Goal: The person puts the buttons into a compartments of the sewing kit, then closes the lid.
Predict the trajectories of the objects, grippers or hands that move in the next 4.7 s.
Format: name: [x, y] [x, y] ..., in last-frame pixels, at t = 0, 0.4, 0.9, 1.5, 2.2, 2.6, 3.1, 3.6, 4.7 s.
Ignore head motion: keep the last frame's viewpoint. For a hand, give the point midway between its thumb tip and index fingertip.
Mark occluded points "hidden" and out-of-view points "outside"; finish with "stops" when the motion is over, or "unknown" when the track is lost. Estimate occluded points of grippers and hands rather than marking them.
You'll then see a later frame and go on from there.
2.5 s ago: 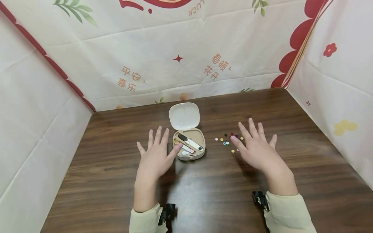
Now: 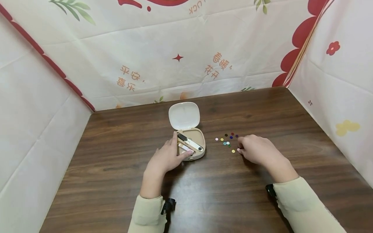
right hand: [245, 151] [244, 151] [244, 152] [238, 146] [212, 138] [209, 140] [209, 140] [211, 139] [246, 138]

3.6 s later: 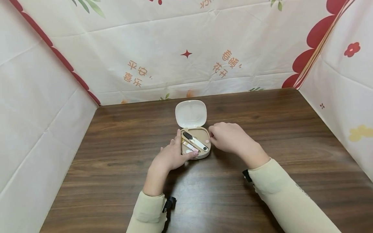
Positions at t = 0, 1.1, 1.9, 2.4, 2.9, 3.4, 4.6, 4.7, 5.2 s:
right hand: [218, 139] [254, 139] [256, 141] [256, 141] [255, 141] [253, 140] [233, 136] [230, 136] [215, 135]

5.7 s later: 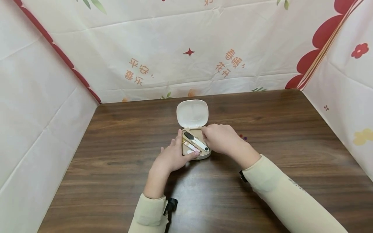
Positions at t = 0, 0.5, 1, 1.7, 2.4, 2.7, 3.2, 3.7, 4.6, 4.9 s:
right hand: [213, 138] [214, 138] [227, 137] [243, 149] [247, 154] [248, 155] [239, 145] [216, 136] [215, 137] [217, 134]

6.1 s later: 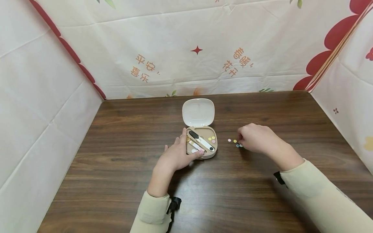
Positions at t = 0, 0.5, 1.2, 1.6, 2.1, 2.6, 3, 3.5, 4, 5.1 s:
right hand: [247, 143] [250, 147] [250, 149] [251, 149] [251, 150] [252, 152] [259, 157] [268, 163] [263, 163] [216, 135]

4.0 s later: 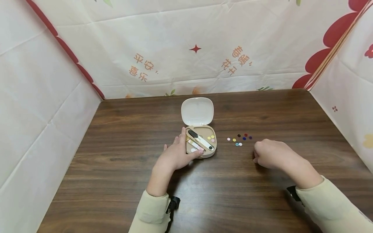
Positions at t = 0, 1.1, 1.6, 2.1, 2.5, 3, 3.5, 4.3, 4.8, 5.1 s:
right hand: [262, 161] [215, 134] [213, 134] [214, 134] [219, 130] [235, 134] [245, 142] [247, 145] stops

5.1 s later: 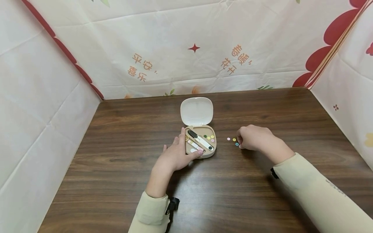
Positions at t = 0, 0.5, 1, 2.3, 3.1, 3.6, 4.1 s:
right hand: [247, 146] [248, 143] [247, 142] [220, 131] [227, 132] [241, 139] [245, 143]

